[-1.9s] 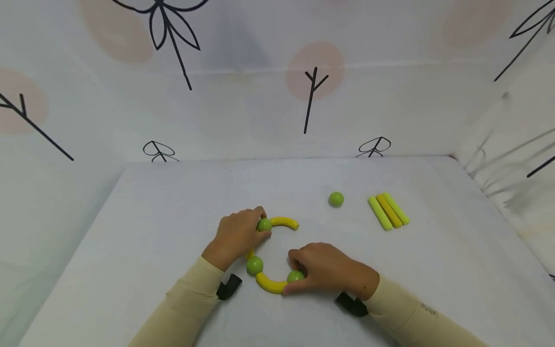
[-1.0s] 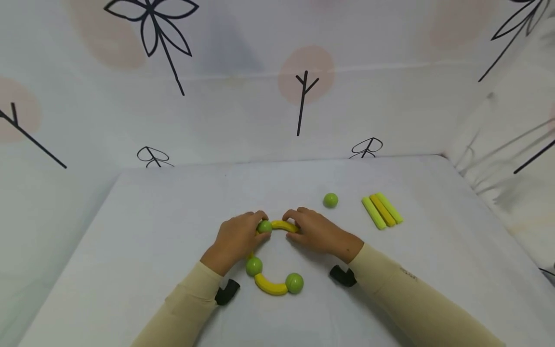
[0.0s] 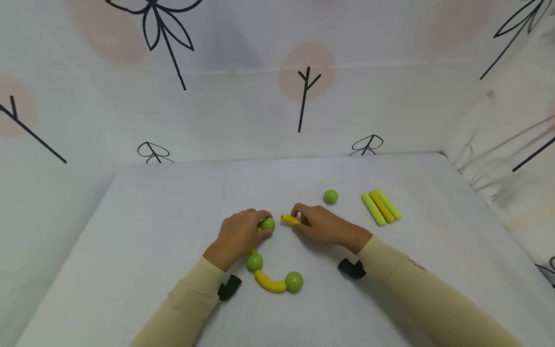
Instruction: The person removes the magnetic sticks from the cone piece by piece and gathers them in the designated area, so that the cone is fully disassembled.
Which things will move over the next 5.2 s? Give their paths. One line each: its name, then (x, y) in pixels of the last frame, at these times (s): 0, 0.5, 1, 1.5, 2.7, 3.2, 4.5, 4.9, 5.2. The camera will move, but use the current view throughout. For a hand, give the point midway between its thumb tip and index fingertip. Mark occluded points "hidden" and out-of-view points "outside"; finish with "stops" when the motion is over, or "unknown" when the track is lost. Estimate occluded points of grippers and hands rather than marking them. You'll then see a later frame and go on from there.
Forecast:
curved yellow magnetic stick: (293, 221) (324, 224) (341, 238) (342, 243) hidden (340, 244) stops
green magnetic ball: (268, 224) (268, 224) (268, 225) (268, 224) (271, 225) (278, 222) (315, 186) stops
curved yellow magnetic stick: (253, 252) (254, 251) (254, 251) (255, 240) (257, 235) stops
left hand: (279, 228) (280, 228) (280, 229) (280, 228) (267, 238) (272, 232) stops
right hand: (301, 225) (332, 229) (347, 243) (347, 248) (278, 226) (282, 225) (322, 189) stops

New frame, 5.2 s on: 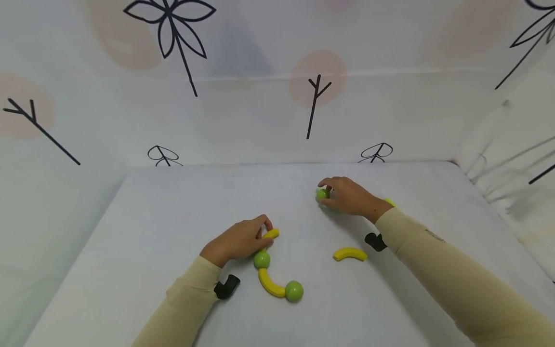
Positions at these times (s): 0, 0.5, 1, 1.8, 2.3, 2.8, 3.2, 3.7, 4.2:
curved yellow magnetic stick: (266, 238) (270, 236) (270, 239) (289, 235) (311, 229) (344, 233) (347, 239) stops
green magnetic ball: (262, 259) (262, 259) (266, 260) (273, 248) stops
curved yellow magnetic stick: (269, 285) (269, 285) (272, 285) (266, 272) stops
green magnetic ball: (294, 291) (294, 291) (294, 291) (283, 291) stops
left hand: (279, 239) (281, 238) (273, 257) (284, 253) (286, 250) stops
right hand: (328, 194) (306, 210) (281, 236) (296, 240) (319, 235) (351, 239) (356, 241) stops

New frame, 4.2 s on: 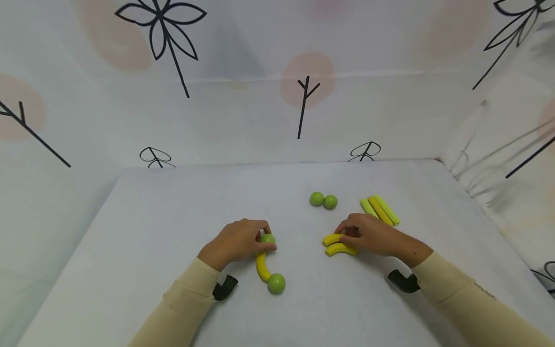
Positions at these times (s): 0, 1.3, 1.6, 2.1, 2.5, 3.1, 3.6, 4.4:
green magnetic ball: (268, 242) (290, 243) (291, 243) (291, 244) (291, 244) (293, 236) (307, 220) (323, 216)
curved yellow magnetic stick: (262, 267) (275, 260) stops
left hand: (280, 246) (294, 244) (289, 252) stops
right hand: (346, 239) (302, 241) (299, 247) (298, 247) (298, 247) (299, 240) (314, 222) (330, 216)

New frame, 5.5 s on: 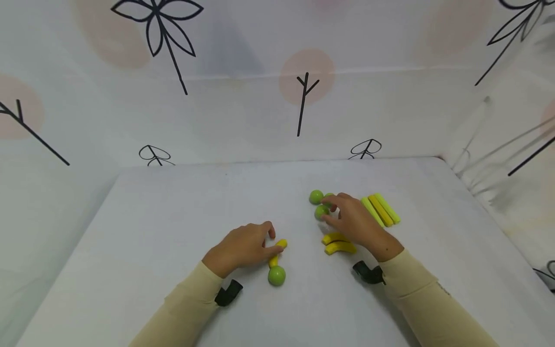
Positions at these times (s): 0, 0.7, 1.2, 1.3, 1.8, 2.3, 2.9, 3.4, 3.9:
curved yellow magnetic stick: (276, 253) (284, 252) (291, 256) (292, 256) (296, 258) (315, 233) (335, 224) stops
green magnetic ball: (277, 276) (278, 278) (280, 275) (280, 274) (280, 273) (280, 273) (280, 272) (280, 271) (295, 220)
left hand: (285, 248) (290, 271) (295, 271) (296, 271) (293, 275) (290, 279) (291, 277) (291, 277) (308, 224)
right hand: (329, 213) (306, 249) (305, 260) (306, 260) (307, 262) (326, 239) (345, 228) stops

